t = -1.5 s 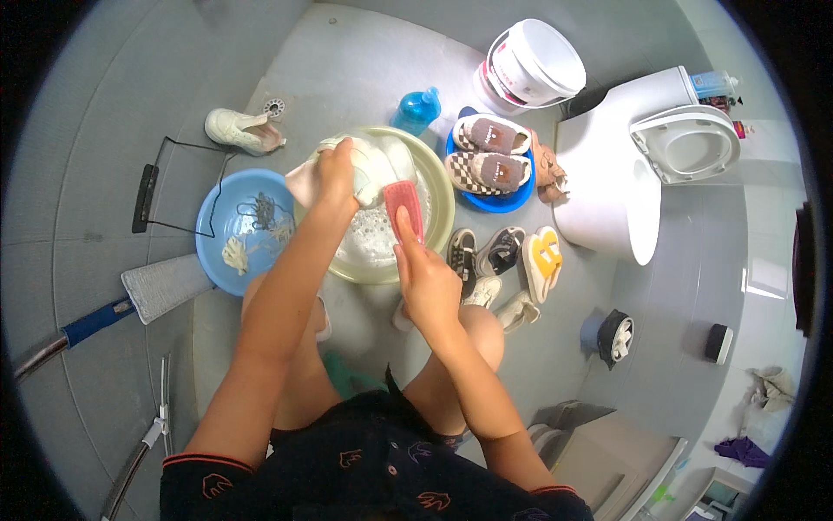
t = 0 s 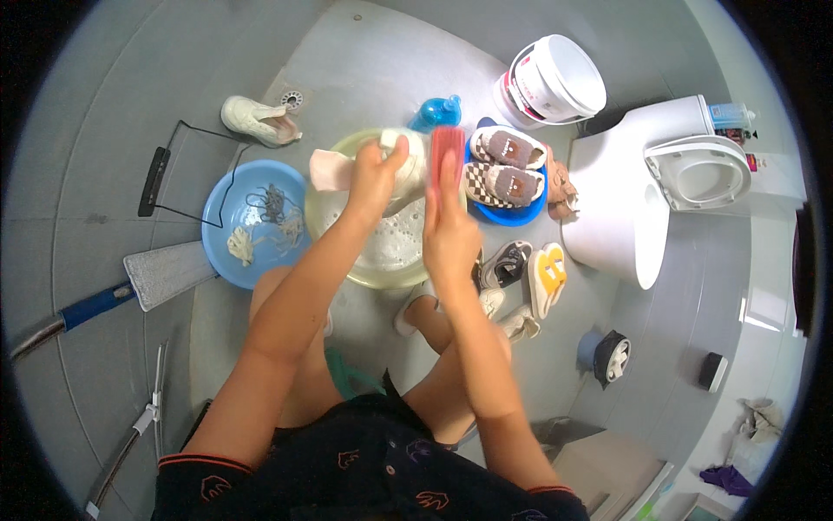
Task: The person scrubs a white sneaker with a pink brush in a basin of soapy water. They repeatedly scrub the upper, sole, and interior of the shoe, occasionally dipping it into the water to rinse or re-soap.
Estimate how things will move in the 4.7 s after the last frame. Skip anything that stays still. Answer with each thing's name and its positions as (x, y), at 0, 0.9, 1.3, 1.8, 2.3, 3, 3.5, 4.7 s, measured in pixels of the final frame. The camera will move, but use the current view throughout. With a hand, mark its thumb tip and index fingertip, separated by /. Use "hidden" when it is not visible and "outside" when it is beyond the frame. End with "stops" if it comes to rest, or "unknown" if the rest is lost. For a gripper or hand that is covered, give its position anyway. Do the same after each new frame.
white sneaker: (402, 165) (403, 160) (380, 165) (382, 156) stops
pink scrub brush: (446, 156) (450, 134) (412, 195) (409, 165) (416, 159) (412, 148) (418, 123) (425, 115)
left hand: (402, 134)/(410, 143) (380, 117)/(398, 132) (352, 134)/(369, 138) (349, 122)/(368, 126) (344, 116)/(367, 118) (356, 119)/(373, 135) (351, 121)/(376, 128) (359, 118)/(376, 129)
right hand: (429, 194)/(450, 155) (431, 175)/(454, 137) (411, 227)/(412, 193) (403, 201)/(404, 168) (404, 190)/(409, 158) (402, 185)/(411, 147) (404, 172)/(414, 132) (412, 166)/(423, 121)

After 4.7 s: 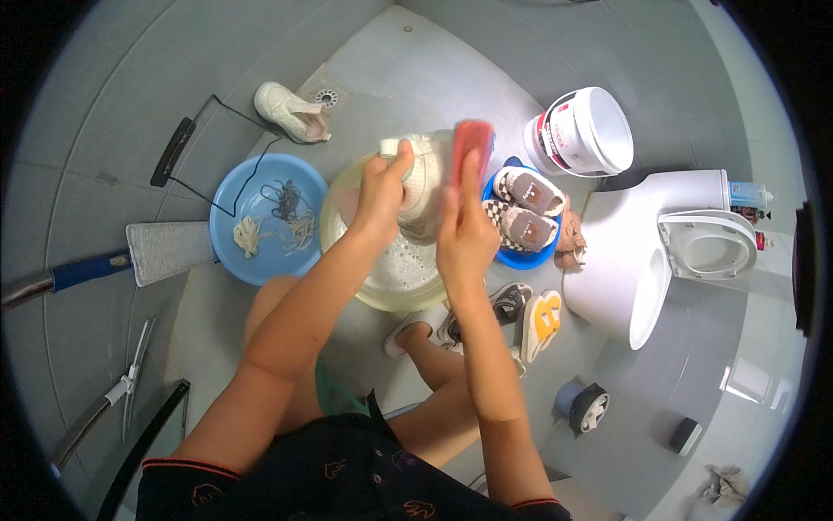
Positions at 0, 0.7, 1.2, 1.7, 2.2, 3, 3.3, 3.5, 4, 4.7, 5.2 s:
white sneaker: (422, 181) (425, 170) (424, 182) (437, 167) (422, 170) (405, 174) (401, 180) (399, 173) (403, 183) (415, 186) (408, 180)
pink scrub brush: (471, 151) (463, 172) (450, 156) (437, 201) (423, 224) (429, 178) (436, 212) (425, 194) (438, 210) (407, 170) (426, 190)
left hand: (405, 139)/(420, 154) (401, 139)/(427, 147) (411, 154)/(437, 164) (394, 138)/(427, 146) (389, 129)/(414, 135) (369, 141)/(400, 135) (361, 145)/(389, 137) (357, 138)/(384, 129) (365, 148)/(394, 141) (361, 148)/(388, 142) (366, 146)/(396, 139)
right hand: (445, 200)/(468, 157) (448, 207)/(469, 171) (428, 201)/(451, 159) (418, 237)/(439, 199) (407, 251)/(431, 217) (407, 219)/(438, 181) (401, 232)/(439, 211) (400, 225)/(434, 198) (412, 237)/(440, 211) (390, 218)/(420, 184) (401, 232)/(433, 199)

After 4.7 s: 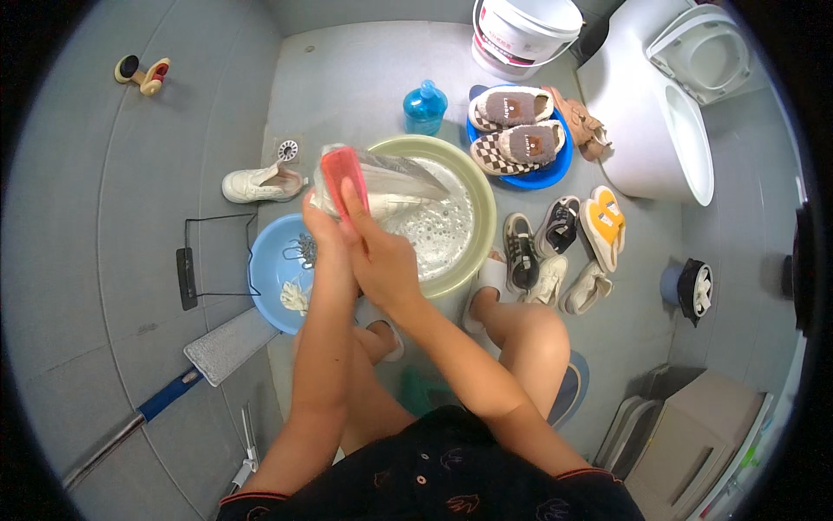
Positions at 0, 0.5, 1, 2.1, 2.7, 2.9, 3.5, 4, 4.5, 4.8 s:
white sneaker: (377, 182) (363, 183) (365, 187) (373, 173) (372, 141) (379, 142) (388, 167) (387, 165) (387, 171) (376, 164)
pink scrub brush: (344, 181) (373, 184) (387, 196) (472, 166) (474, 162) (475, 170) (504, 184) (450, 184) (440, 180) (427, 205)
left hand: (309, 186)/(330, 164) (307, 183)/(330, 158) (316, 183)/(337, 162) (304, 182)/(322, 165) (360, 191)/(380, 157) (379, 169)/(387, 149) (397, 175)/(369, 136) (412, 189)/(382, 147) (416, 198)/(395, 157) (394, 178)/(378, 147)
right hand: (358, 229)/(363, 184) (378, 234)/(383, 188) (382, 234)/(392, 192) (459, 168)/(457, 172) (466, 173)/(455, 181) (461, 185)/(457, 193) (485, 233)/(501, 196) (472, 224)/(459, 182) (467, 216)/(452, 181) (451, 239)/(433, 204)

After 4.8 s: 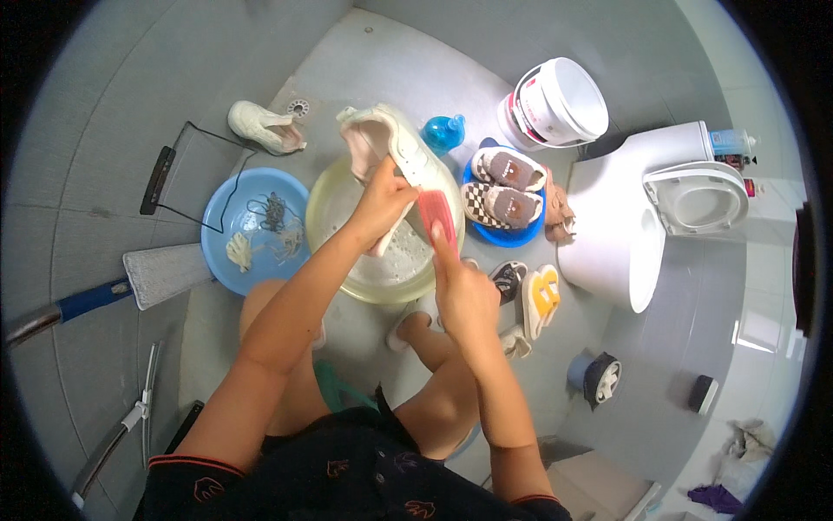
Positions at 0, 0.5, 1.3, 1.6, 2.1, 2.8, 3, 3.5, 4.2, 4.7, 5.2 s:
white sneaker: (406, 164) (383, 157) (397, 156) (406, 153) (402, 165) (400, 167) (395, 157) (402, 163) (397, 170) (381, 180) (385, 174)
pink scrub brush: (436, 220) (424, 179) (450, 183) (449, 223) (435, 211) (429, 168) (416, 203) (431, 172) (430, 158) (430, 187) (418, 220)
left hand: (418, 184)/(414, 151) (394, 150)/(400, 152) (402, 156)/(418, 157) (395, 151)/(411, 150) (386, 151)/(404, 153) (374, 144)/(394, 157) (368, 140)/(389, 155) (377, 141)/(390, 173) (362, 140)/(381, 151) (343, 154)/(355, 157) (355, 155)/(376, 165)
right hand: (443, 257)/(441, 221) (422, 218)/(426, 182) (446, 216)/(452, 181) (441, 254)/(449, 217) (432, 248)/(436, 213) (424, 215)/(426, 178) (416, 239)/(418, 204) (425, 208)/(432, 168) (417, 205)/(421, 168) (422, 238)/(427, 198) (416, 263)/(422, 221)

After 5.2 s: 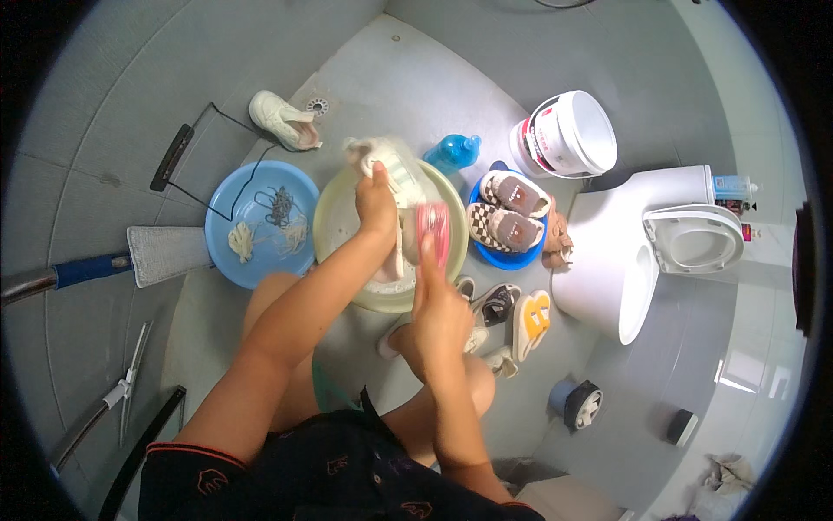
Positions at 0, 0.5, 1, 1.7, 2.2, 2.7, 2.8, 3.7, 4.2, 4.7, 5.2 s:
white sneaker: (401, 185) (411, 199) (436, 203) (459, 206) (456, 192) (436, 204) (437, 208) (419, 195) (438, 197) (436, 196) (440, 188)
pink scrub brush: (432, 234) (506, 221) (507, 227) (538, 223) (549, 230) (479, 186) (499, 173) (460, 216) (494, 199) (482, 217) (451, 214)
left hand: (375, 162)/(393, 174) (375, 164)/(393, 170) (420, 162)/(433, 174) (430, 158)/(463, 186) (433, 197)/(457, 195) (433, 204)/(442, 211) (437, 208)/(447, 213) (414, 193)/(429, 196) (406, 181)/(436, 183) (398, 173)/(421, 178) (401, 176)/(423, 182)
right hand: (425, 275)/(436, 235) (461, 239)/(510, 219) (466, 239)/(520, 236) (505, 234)/(548, 221) (512, 238)/(556, 233) (476, 230)/(481, 191) (478, 227)/(484, 184) (462, 248)/(470, 214) (462, 241)/(476, 205) (466, 254)/(484, 219) (444, 257)/(459, 220)

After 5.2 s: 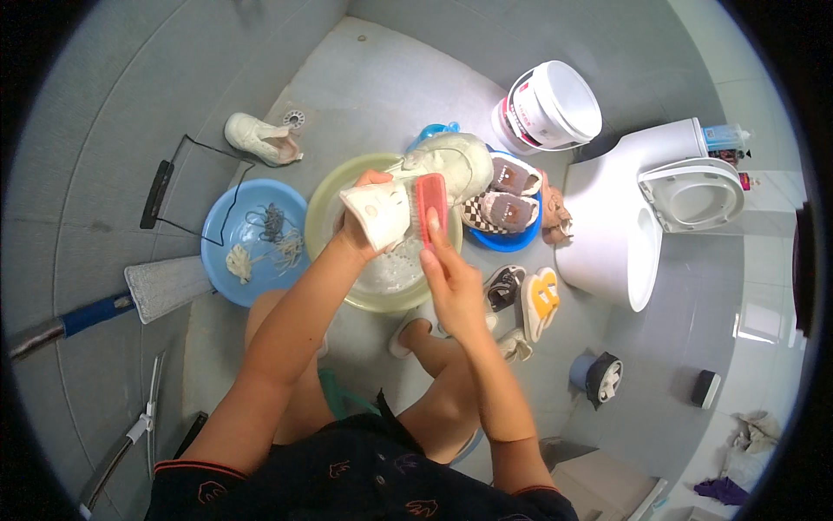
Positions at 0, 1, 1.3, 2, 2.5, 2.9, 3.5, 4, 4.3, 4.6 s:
white sneaker: (419, 182) (419, 194) (422, 203) (420, 198) (434, 206) (435, 212) (430, 203) (419, 196) stops
pink scrub brush: (431, 207) (407, 233) (424, 195) (447, 200) (418, 208) (403, 205) (401, 268) (411, 231) (397, 246) (395, 264)
left hand: (378, 176)/(401, 179) (382, 170)/(423, 175) (385, 177)/(426, 185) (397, 173)/(441, 183) (386, 182)/(432, 189) (392, 189)/(435, 196) (394, 173)/(445, 190) (374, 167)/(431, 180) (365, 164)/(423, 176) (370, 164)/(430, 179)
right hand: (430, 251)/(440, 211) (405, 260)/(410, 223) (410, 245)/(419, 206) (433, 246)/(443, 211) (408, 257)/(414, 220) (397, 250)/(403, 211) (397, 305)/(399, 264) (404, 270)/(411, 233) (392, 289)/(398, 252) (393, 305)/(398, 265)

